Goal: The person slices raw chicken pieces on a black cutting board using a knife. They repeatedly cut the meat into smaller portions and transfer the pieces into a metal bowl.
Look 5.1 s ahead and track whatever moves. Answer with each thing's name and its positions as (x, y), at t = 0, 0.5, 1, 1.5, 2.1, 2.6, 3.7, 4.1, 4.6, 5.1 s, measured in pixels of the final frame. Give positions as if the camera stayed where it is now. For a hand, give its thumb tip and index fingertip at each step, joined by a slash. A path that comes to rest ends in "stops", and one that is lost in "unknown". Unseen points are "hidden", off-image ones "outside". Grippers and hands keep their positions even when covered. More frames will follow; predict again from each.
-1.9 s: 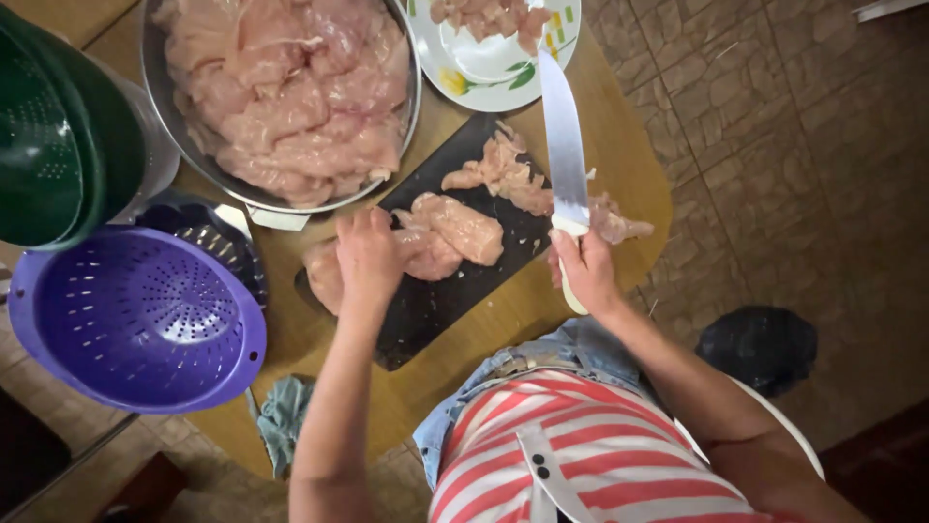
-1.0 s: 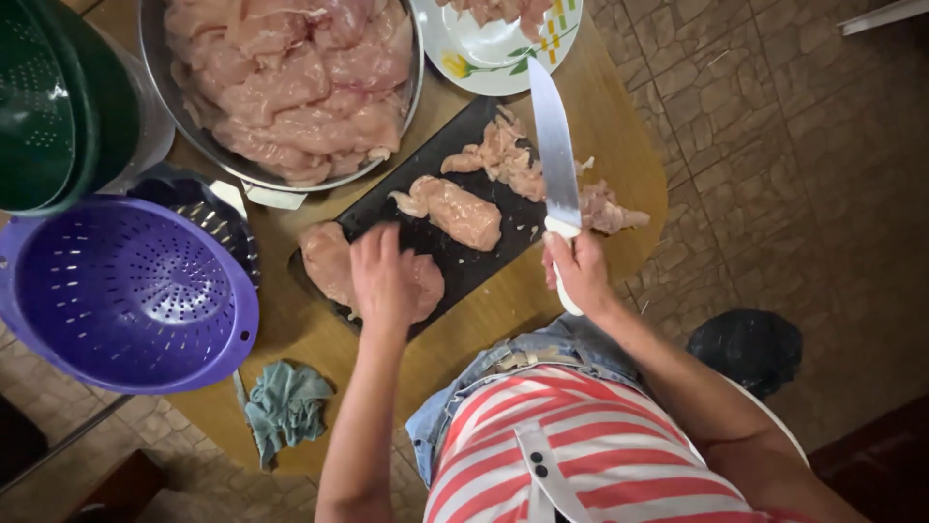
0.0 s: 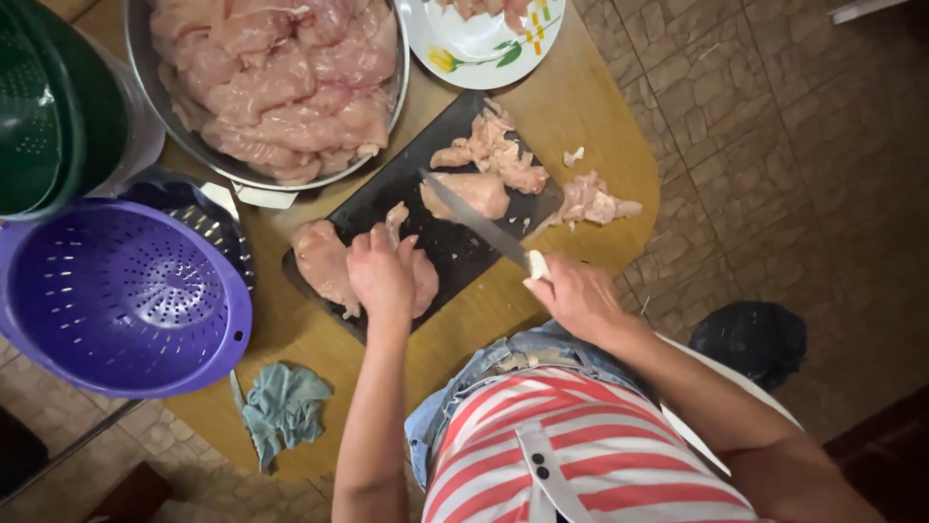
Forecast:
large knife with white handle: (496, 237) (467, 248) (454, 249) (456, 246) (485, 228) (454, 267) (458, 272) (465, 245) (451, 267) (426, 255)
small raw chicken strip: (396, 219) (412, 216) (413, 214) (412, 221) (412, 230) hidden hidden (392, 238) (397, 227) (391, 228)
left hand: (412, 243)/(383, 230) (414, 227)/(410, 222) (412, 238)/(414, 232) (388, 229)/(391, 221) (414, 248)/(385, 205) (403, 250)/(404, 245) (370, 235)/(367, 226) (404, 252)/(372, 212) (392, 241)/(394, 238) (402, 250)/(397, 244)
right hand: (529, 283)/(547, 271) (503, 285)/(515, 275) (499, 285)/(503, 280) (496, 273)/(502, 279) (504, 275)/(522, 274) (491, 304)/(502, 304) (497, 313)/(506, 306) (501, 290)/(512, 285) (487, 296)/(500, 292) (463, 274)/(468, 283)

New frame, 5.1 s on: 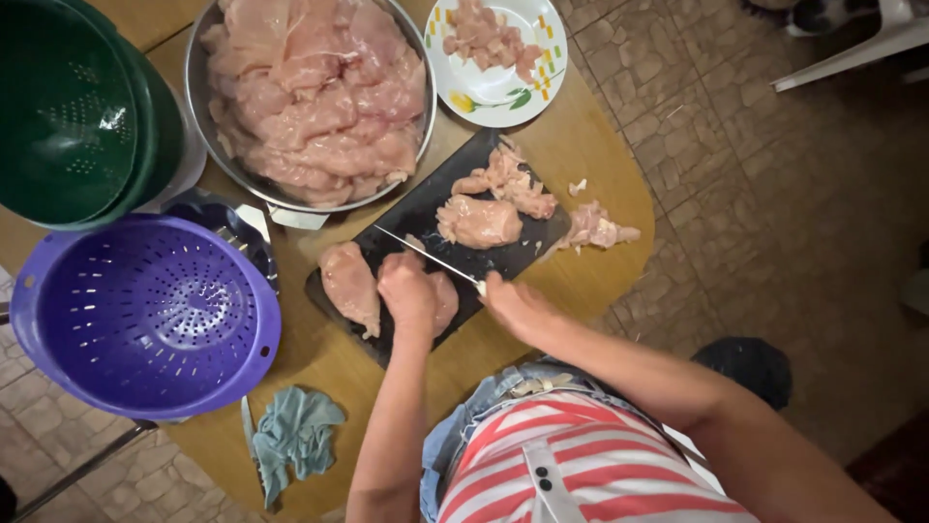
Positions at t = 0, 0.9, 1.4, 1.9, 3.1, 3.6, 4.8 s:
large knife with white handle: (453, 269) (459, 270) (535, 262) (560, 240) (586, 200) (571, 234) (472, 258)
ragged raw chicken strip: (472, 183) (472, 183) (472, 183) (472, 183) (476, 182) (455, 204) (428, 245)
left hand: (422, 271)/(418, 265) (415, 270)/(413, 266) (467, 254)/(447, 204) (445, 263)/(447, 254) (486, 196)/(476, 172) (444, 216)/(437, 217) (438, 267)/(438, 255)
right hand: (490, 284)/(491, 297) (500, 277)/(502, 294) (549, 304)/(569, 299) (564, 284)/(584, 285) (583, 241)/(589, 244) (573, 271)/(586, 272) (504, 288)/(519, 285)

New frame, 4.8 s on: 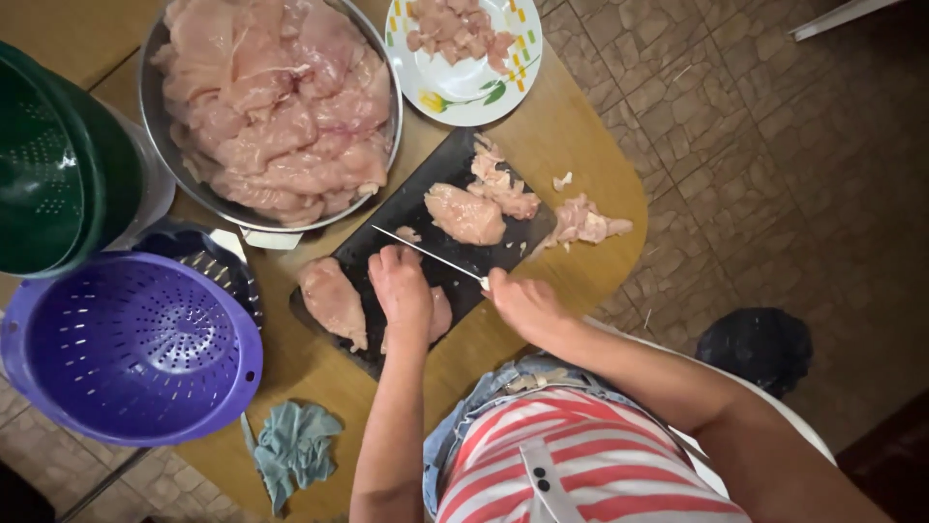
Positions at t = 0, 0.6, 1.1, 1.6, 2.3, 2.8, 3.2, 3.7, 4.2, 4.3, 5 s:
large knife with white handle: (451, 264) (472, 269) (445, 259) (463, 281) (471, 280) (439, 262) (469, 273) (470, 279) (448, 272) (461, 278) (469, 277)
ragged raw chicken strip: (408, 251) (418, 261) (413, 259) (408, 256) (416, 266) (427, 255) (390, 253) hidden hidden hidden (377, 265)
left hand: (419, 275)/(416, 264) (420, 261)/(412, 261) (438, 265)/(436, 265) (413, 268)/(399, 256) (395, 267)/(391, 263) (431, 279)/(425, 270) (382, 267)/(379, 264) (414, 266)/(398, 256) (417, 269)/(410, 268) (408, 269)/(404, 264) (377, 265)/(370, 266)
right hand: (486, 294)/(502, 289) (509, 301)/(525, 294) (483, 287)/(497, 284) (501, 308)/(518, 302) (509, 310)/(525, 307) (474, 292)/(488, 288) (500, 304)/(515, 302) (504, 308)/(521, 303) (482, 303)/(499, 301) (495, 314)/(512, 314) (497, 306)/(516, 303)

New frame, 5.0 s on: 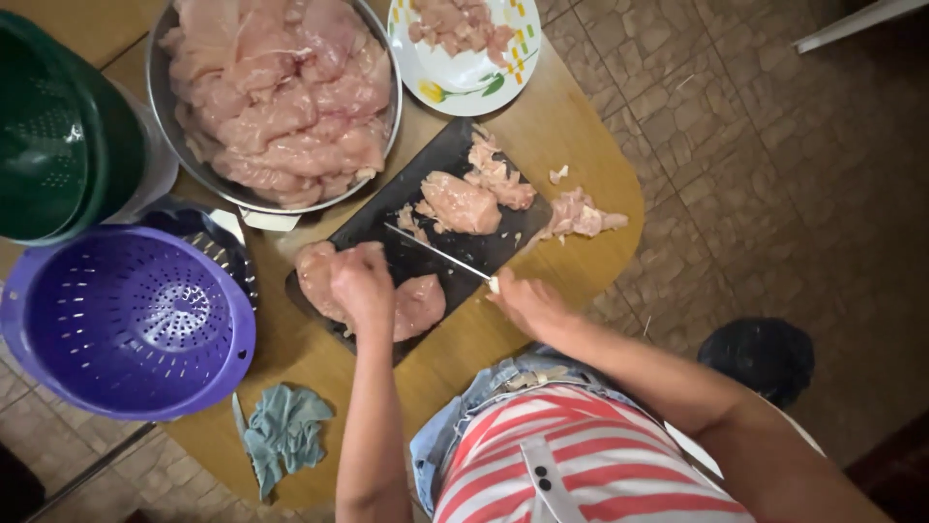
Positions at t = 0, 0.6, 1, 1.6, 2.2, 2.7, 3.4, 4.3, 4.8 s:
large knife with white handle: (462, 264) (460, 274) (436, 256) (457, 248) (432, 261) (452, 279) (434, 270) (518, 245) (533, 222)
ragged raw chicken strip: (372, 253) (410, 247) (424, 247) (414, 252) (416, 249) (396, 260) hidden hidden hidden
left hand: (371, 252)/(364, 253) (411, 265)/(403, 256) (427, 282)/(417, 263) (418, 262)/(395, 238) (410, 265)/(413, 260) (411, 268)/(386, 255) (407, 269)/(403, 263) (451, 228)/(441, 216) (419, 200)/(410, 198)
right hand: (489, 294)/(508, 292) (494, 305)/(510, 299) (473, 286)/(485, 289) (487, 287)/(504, 282) (467, 289)/(482, 288) (489, 309)/(509, 304) (466, 306)/(484, 299) (532, 290)/(556, 285) (545, 272)/(567, 270)

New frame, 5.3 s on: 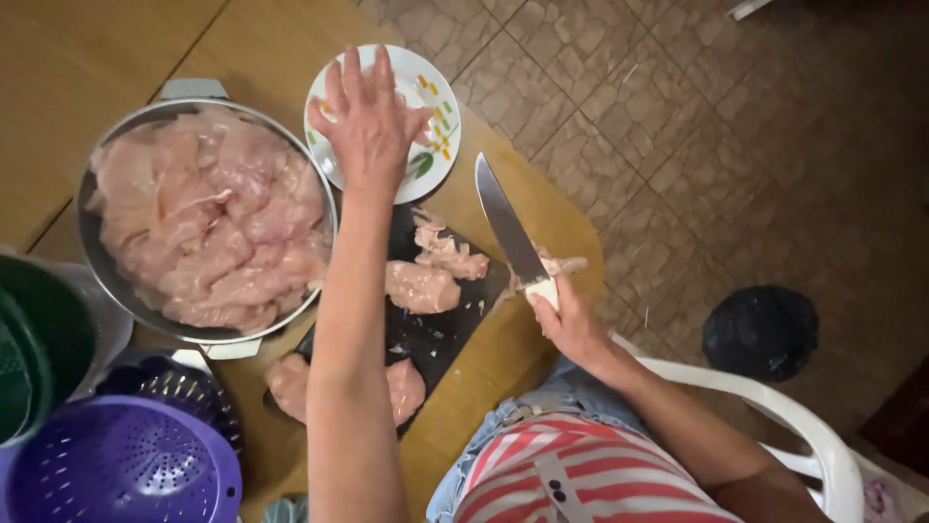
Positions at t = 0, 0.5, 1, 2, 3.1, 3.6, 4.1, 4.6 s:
large knife with white handle: (518, 247) (500, 261) (488, 286) (479, 294) (474, 303) (472, 311) (461, 323) (463, 334)
pink raw chicken fillet: (402, 391) (402, 391) (402, 391) (402, 391) (400, 392) (400, 399) (384, 404) (375, 412)
pale raw chicken fillet: (421, 288) (425, 296) (426, 324) (393, 316) stops
left hand: (421, 109)/(372, 57) (418, 302)/(399, 276) (412, 336)/(396, 340) (396, 320)/(392, 314) (424, 411)/(373, 388) (392, 399)/(383, 399) (387, 411)/(368, 400) (415, 398)/(414, 381)
right hand: (536, 297)/(540, 273) (520, 304)/(534, 301) (503, 330)/(519, 329) (500, 337)/(517, 337) (497, 343)/(514, 342) (496, 352)/(512, 351) (487, 361)/(504, 360) (489, 375)/(506, 371)

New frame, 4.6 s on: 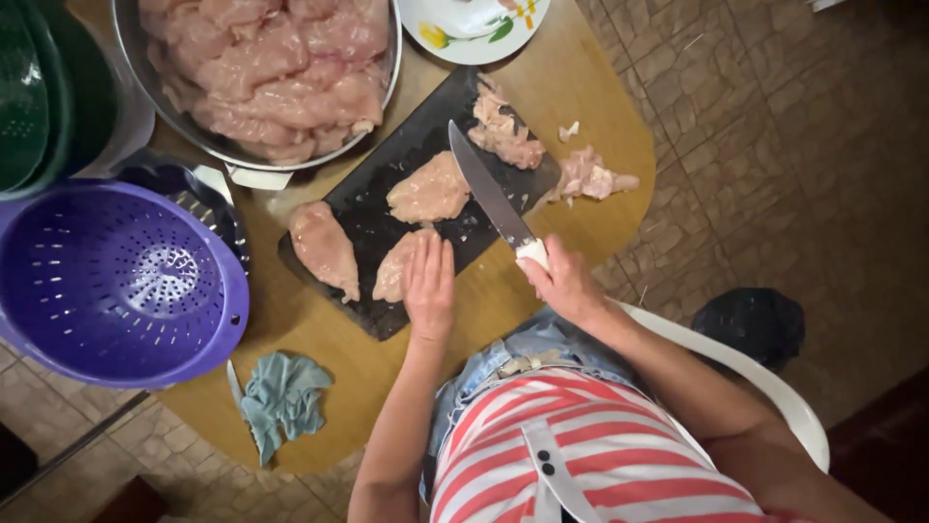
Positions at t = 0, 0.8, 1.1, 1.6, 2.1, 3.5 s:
large knife with white handle: (504, 216) (501, 252) (497, 273) (478, 288) (421, 266) (495, 272)
left hand: (445, 263)/(449, 245) (450, 263)/(425, 250) (421, 243)/(417, 243) (412, 272)/(412, 268) (411, 271)/(413, 267) (427, 280)/(416, 273)
right hand: (522, 262)/(539, 264) (518, 299)/(537, 300) (520, 303)/(537, 306) (507, 310)/(529, 313) (447, 298)/(469, 297) (514, 302)/(534, 308)

